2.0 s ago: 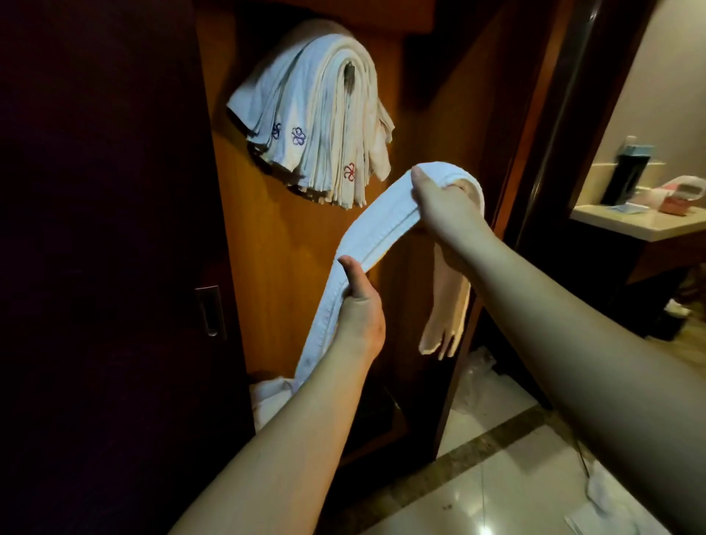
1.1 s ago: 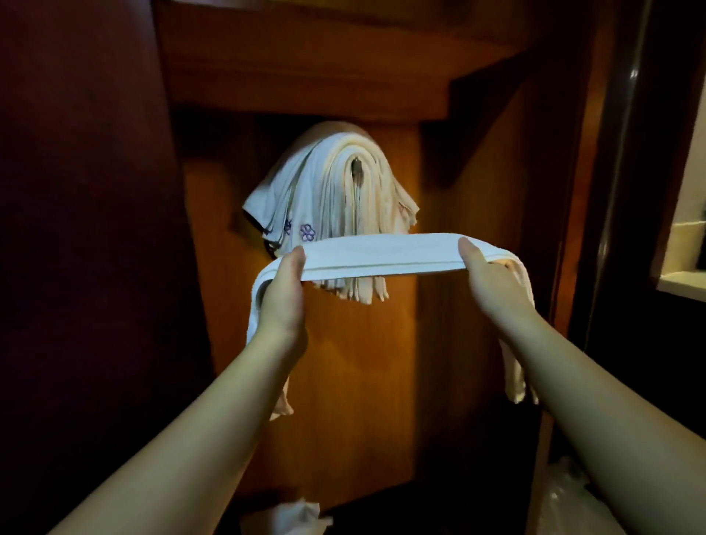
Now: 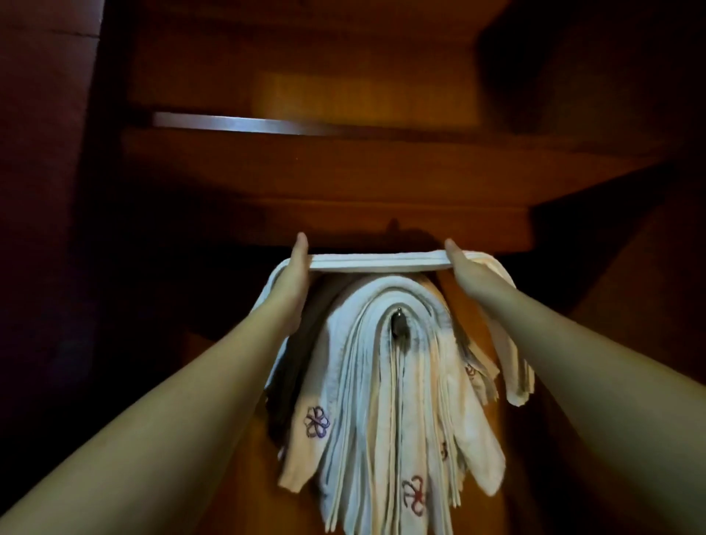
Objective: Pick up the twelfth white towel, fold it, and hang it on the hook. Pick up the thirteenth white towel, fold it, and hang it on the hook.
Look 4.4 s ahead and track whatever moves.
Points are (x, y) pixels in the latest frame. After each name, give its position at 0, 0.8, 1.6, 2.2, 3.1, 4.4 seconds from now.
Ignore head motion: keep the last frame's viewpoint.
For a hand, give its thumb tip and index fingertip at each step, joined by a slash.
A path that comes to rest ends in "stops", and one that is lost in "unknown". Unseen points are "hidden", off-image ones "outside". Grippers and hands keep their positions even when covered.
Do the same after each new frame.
white towel: (381, 261) (379, 276) (386, 271) (387, 284) hidden hidden
left hand: (306, 234)/(339, 267) (337, 313)/(353, 334) (278, 439)/(298, 442) outside unknown
right hand: (447, 234)/(445, 270) (455, 322)/(440, 340) (502, 444)/(496, 455) outside unknown

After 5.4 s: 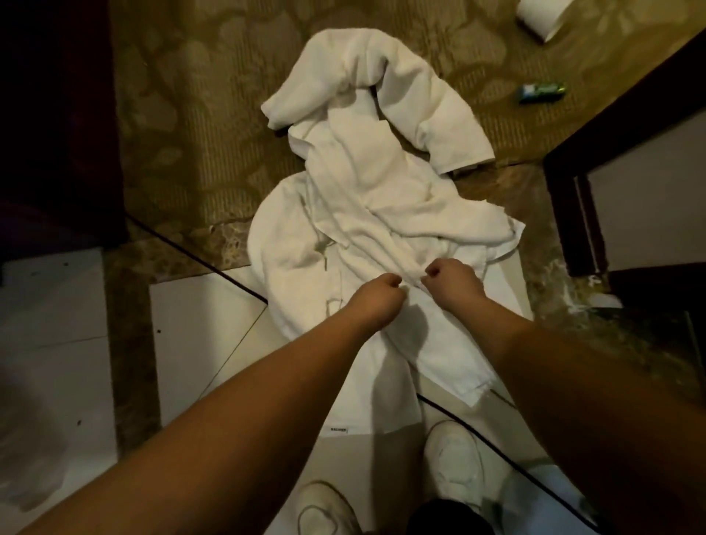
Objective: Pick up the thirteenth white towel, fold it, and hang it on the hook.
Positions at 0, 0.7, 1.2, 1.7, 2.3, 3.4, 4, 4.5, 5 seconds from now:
white towel with purple flower: (403, 259) (401, 284) hidden hidden hidden hidden hidden hidden hidden
left hand: (402, 287)/(401, 276) (388, 310)/(422, 352) unknown
right hand: (421, 277)/(428, 270) (446, 340)/(421, 346) unknown

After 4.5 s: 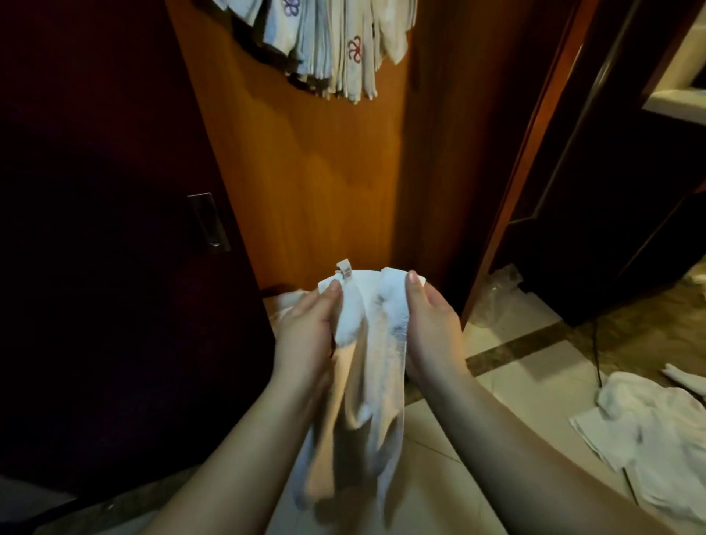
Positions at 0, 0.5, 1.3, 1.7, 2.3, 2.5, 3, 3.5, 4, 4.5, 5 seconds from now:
white towel with purple flower: (362, 381) (383, 376) (433, 348) (420, 355) (403, 318) (392, 316) (386, 341) (381, 330) (376, 330) (402, 347) (385, 370)
left hand: (340, 286)/(354, 283) (372, 284)/(398, 277) (374, 308)/(358, 299) (337, 266)/(331, 237) (318, 242)/(318, 240) (303, 227)/(304, 229) (293, 230)/(296, 228) (285, 226)/(297, 230) (312, 233)/(314, 238) (338, 282)/(327, 287) (331, 292)/(344, 292)
right hand: (412, 273)/(390, 279) (395, 279)/(380, 255) (472, 230)/(451, 234) (493, 236)/(470, 242) (504, 222)/(483, 229) (505, 215)/(484, 217) (501, 213)/(484, 220) (469, 223)/(450, 227) (472, 263)/(434, 251) (457, 257)/(429, 262) (437, 291)/(422, 300)

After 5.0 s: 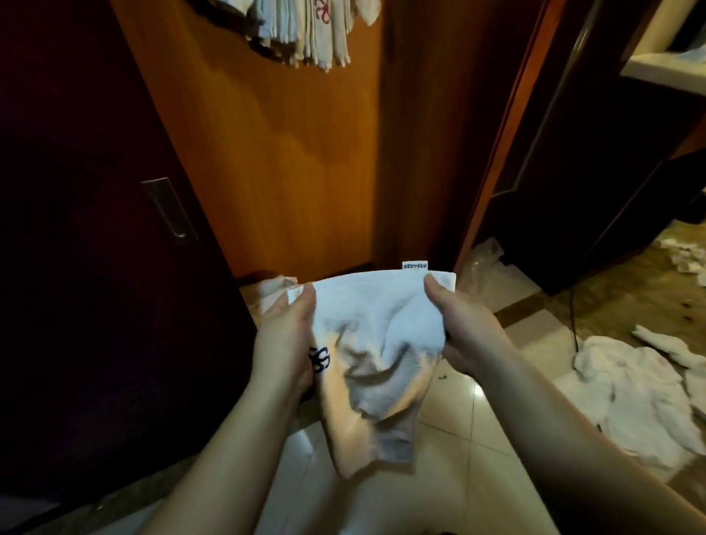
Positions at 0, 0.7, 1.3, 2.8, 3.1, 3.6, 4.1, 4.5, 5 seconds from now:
white towel with purple flower: (373, 364) (375, 341) (380, 335) (377, 270) (389, 259) (401, 286) (405, 270) (399, 302) (404, 261)
left hand: (310, 285)/(324, 283) (345, 278)/(366, 263) (335, 256)/(357, 251) (365, 136)/(369, 138) (375, 109)/(375, 111) (358, 101)/(358, 111) (369, 101)/(370, 112) (351, 93)/(349, 106) (321, 162)/(337, 200)
right hand: (424, 277)/(408, 287) (397, 284)/(359, 290) (413, 239)/(385, 262) (405, 268)/(405, 267) (440, 248)/(430, 255) (448, 304)/(401, 297) (453, 296)/(399, 302) (434, 349)/(388, 331) (464, 222)/(401, 215)

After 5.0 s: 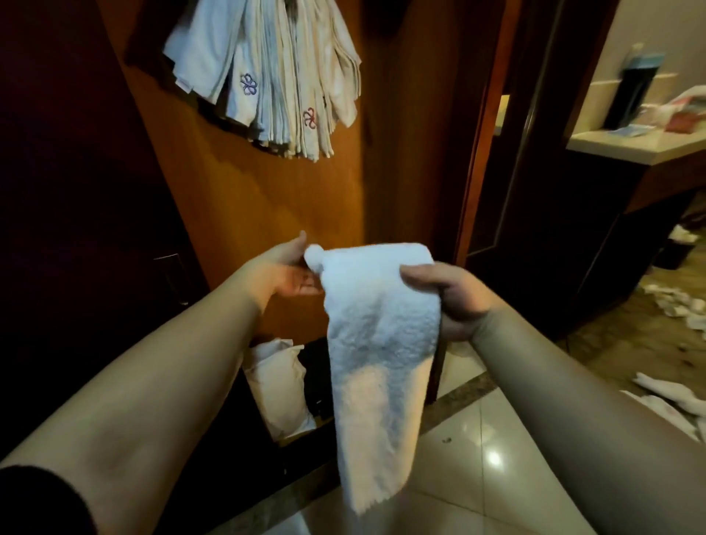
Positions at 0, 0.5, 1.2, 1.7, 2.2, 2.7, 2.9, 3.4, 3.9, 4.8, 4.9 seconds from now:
white towel with purple flower: (378, 314) (377, 177) (392, 182) (382, 195) (368, 235) (372, 218) (371, 175) (328, 128) (305, 144) (324, 85) (320, 75)
left hand: (308, 235)/(323, 266) (392, 267)/(355, 220) (284, 322)/(286, 316) (270, 298)/(267, 279) (239, 317)/(238, 314) (278, 341)/(269, 320) (302, 359)/(303, 335) (313, 254)/(351, 260) (295, 181)/(339, 193) (250, 96)/(260, 104) (248, 86)/(255, 93)
right hand: (404, 282)/(365, 278) (362, 168)/(357, 189) (436, 121)/(434, 129) (471, 128)/(460, 133) (464, 174)/(462, 175) (461, 153)/(443, 156) (421, 131)/(407, 138) (346, 119)/(343, 134) (335, 85)/(338, 114) (419, 73)/(420, 93) (413, 70)/(409, 88)

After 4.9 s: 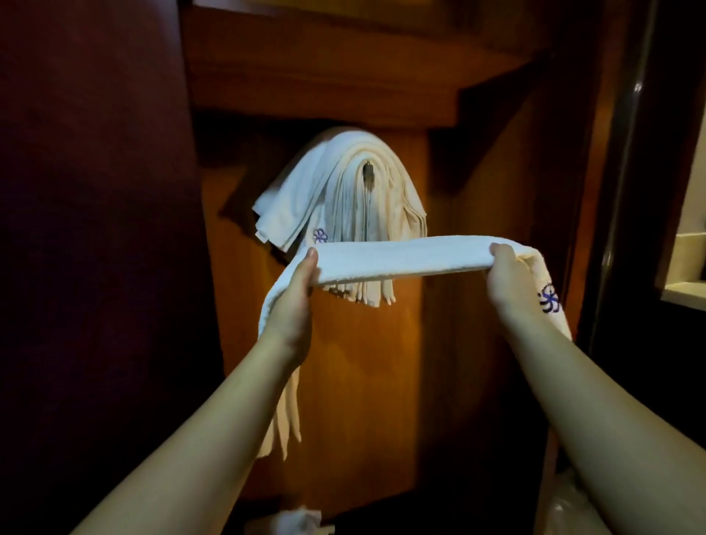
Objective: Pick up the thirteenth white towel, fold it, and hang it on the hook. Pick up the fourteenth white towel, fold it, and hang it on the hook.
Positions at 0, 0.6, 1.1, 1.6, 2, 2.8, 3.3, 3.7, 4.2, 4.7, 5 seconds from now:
white towel with purple flower: (399, 257) (370, 138) (358, 126) (354, 130) (355, 129) (363, 125) (368, 127) (368, 127) hidden hidden hidden
left hand: (320, 260)/(327, 266) (312, 118)/(321, 146) (312, 97)/(322, 128) (304, 130)/(318, 146) (286, 163)/(295, 177) (292, 229)/(298, 232) (325, 299)/(319, 297) (443, 455)/(426, 427) outside outside outside
right hand: (499, 247)/(490, 259) (437, 134)/(432, 146) (411, 121)/(400, 136) (405, 149)/(393, 161) (413, 156)/(402, 163) (414, 219)/(411, 224) (433, 293)/(426, 308) (533, 497)/(520, 462) outside outside outside

